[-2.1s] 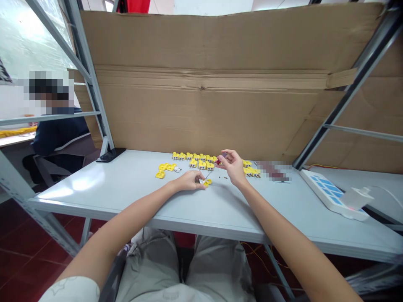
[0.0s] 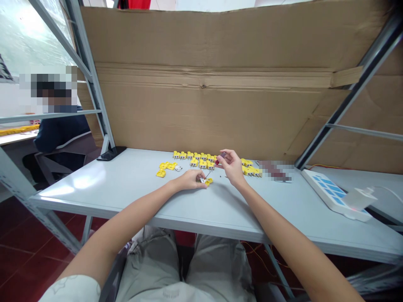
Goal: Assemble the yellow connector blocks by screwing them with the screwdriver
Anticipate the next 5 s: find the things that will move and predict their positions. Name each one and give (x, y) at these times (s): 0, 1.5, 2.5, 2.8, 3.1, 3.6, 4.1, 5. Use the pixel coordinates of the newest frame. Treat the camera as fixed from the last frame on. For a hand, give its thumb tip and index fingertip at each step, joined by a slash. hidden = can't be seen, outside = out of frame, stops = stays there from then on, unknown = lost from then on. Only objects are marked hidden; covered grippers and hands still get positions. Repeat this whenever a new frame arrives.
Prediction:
right hand: (217, 156)/(221, 153) (214, 158)/(214, 149) (212, 159)/(212, 151) (214, 157)/(212, 151) (214, 157)/(211, 151) (212, 157)/(211, 153) (215, 156)/(212, 151) (210, 159)/(215, 156)

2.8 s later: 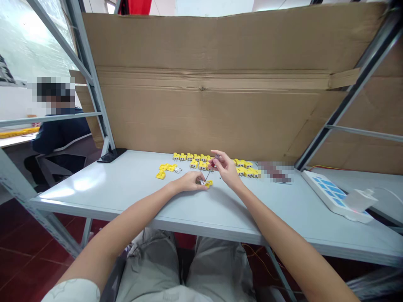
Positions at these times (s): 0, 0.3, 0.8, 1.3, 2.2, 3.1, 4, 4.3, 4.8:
screwdriver with red and purple handle: (211, 166) (211, 166) (211, 166) (212, 165) (212, 165) (227, 162) (212, 167) hidden hidden
yellow connector shell half: (171, 168) (171, 168) (171, 168) (171, 168) (171, 168) (171, 168) (193, 169) (202, 176) (204, 180)
left hand: (209, 189)/(205, 183) (208, 189)/(205, 183) (208, 189)/(206, 183) (208, 190)/(206, 183) (206, 189)/(206, 183) (202, 177)/(203, 173) (194, 170)/(194, 168) (202, 178)/(203, 174) (206, 189)/(207, 176)
right hand: (214, 158)/(211, 153) (213, 158)/(211, 152) (211, 159)/(210, 155) (214, 157)/(212, 153) (209, 161)/(214, 158) (224, 155)/(227, 151) (210, 166)/(206, 165) (205, 177)/(201, 176) (208, 182)/(204, 181)

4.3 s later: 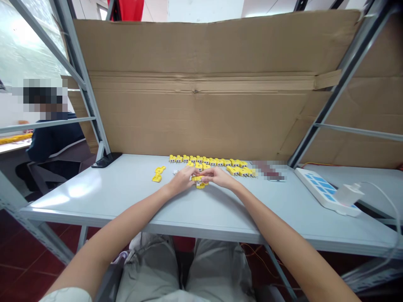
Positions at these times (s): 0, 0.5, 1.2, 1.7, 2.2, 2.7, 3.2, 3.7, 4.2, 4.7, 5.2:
screwdriver with red and purple handle: hidden hidden hidden hidden (229, 177) (230, 164) (226, 161) (213, 165) (211, 165) (210, 168) (214, 164)
yellow connector block with white insert: (201, 185) (200, 184) (200, 178) (200, 176) (201, 183) (201, 183) (201, 184) stops
yellow connector shell half: (197, 178) (200, 181) (200, 175) (200, 175) (201, 182) stops
left hand: (199, 180)/(199, 176) (203, 191)/(203, 178) (202, 172)/(202, 174) (203, 181)/(200, 175) (201, 190)/(201, 180) (201, 190)/(201, 183) stops
right hand: (201, 179)/(197, 177) (204, 184)/(200, 182) (202, 173)/(203, 175) (205, 168)/(206, 172) (230, 184)/(226, 177) (232, 160)/(233, 151) (227, 155)/(233, 147) (211, 160)/(218, 153) (209, 161)/(215, 154) (207, 165)/(211, 159) (212, 159)/(220, 153)

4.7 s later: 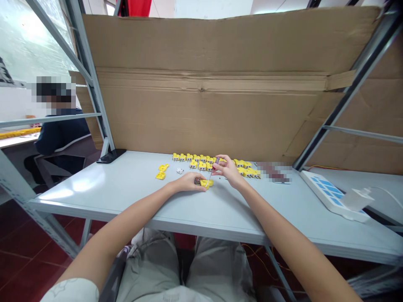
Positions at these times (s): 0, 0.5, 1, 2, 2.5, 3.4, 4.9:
right hand: (211, 164)/(216, 158) (217, 158)/(224, 152) (217, 158)/(224, 152) (218, 157)/(226, 150) (218, 157)/(225, 151) (217, 159)/(223, 152) (215, 157)/(213, 152)

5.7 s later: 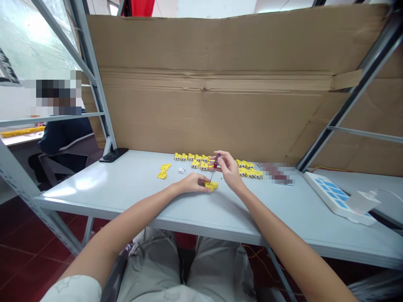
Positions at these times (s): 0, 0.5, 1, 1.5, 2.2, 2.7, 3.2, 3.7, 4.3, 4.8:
screwdriver with red and purple handle: (215, 166) (216, 166) (214, 166) (215, 165) (233, 159) (235, 166) (236, 176) (238, 178) (240, 180) (240, 180)
yellow connector block with white insert: (211, 186) (211, 186) (211, 186) (212, 186) (188, 161) stops
yellow connector shell half: (211, 185) (211, 185) (211, 184) (212, 184) (188, 160) stops
yellow connector shell half: (162, 175) (162, 175) (162, 175) (162, 175) (162, 175) (164, 175) (165, 175) (203, 178) (204, 178) (206, 178)
small white connector insert: (182, 170) (182, 170) (182, 170) (182, 170) (182, 170) (182, 170) (182, 170) (182, 170) (188, 170) (195, 176)
left hand: (211, 192)/(211, 183) (211, 193)/(211, 184) (211, 192)/(211, 183) (211, 193)/(211, 184) (192, 161)/(187, 162) (184, 155)/(180, 156) (167, 169)/(166, 169) (204, 185)/(204, 180) (190, 173)/(189, 170) (198, 180)/(195, 177)
right hand: (218, 157)/(214, 154) (213, 160)/(215, 157) (212, 161)/(213, 154) (213, 160)/(213, 152) (231, 152)/(236, 148) (230, 159)/(230, 155) (232, 174)/(230, 169) (221, 169)/(219, 168) (201, 184)/(199, 179) (202, 183)/(200, 178)

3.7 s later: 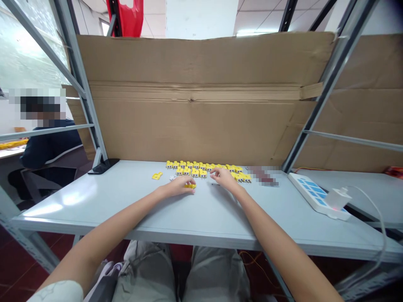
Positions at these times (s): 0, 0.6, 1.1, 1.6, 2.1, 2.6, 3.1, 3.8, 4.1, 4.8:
small white connector insert: (173, 178) (178, 178) (185, 184) (181, 183) (187, 184) (188, 181) stops
left hand: (195, 192)/(195, 187) (181, 181)/(181, 178) (189, 188)/(186, 184) (185, 188)/(184, 181) (191, 189)/(190, 183) (192, 187)/(191, 181) (191, 186)/(190, 180) (191, 186)/(192, 180) (191, 181)/(190, 179) (196, 182)/(195, 179)
right hand: (211, 175)/(209, 174) (192, 191)/(191, 186) (193, 190)/(192, 186) (194, 190)/(193, 186) (191, 191)/(191, 186) (191, 188)/(191, 185) (191, 188)/(191, 185) (190, 187)/(190, 184) (189, 187)/(191, 183) (192, 181)/(193, 182)

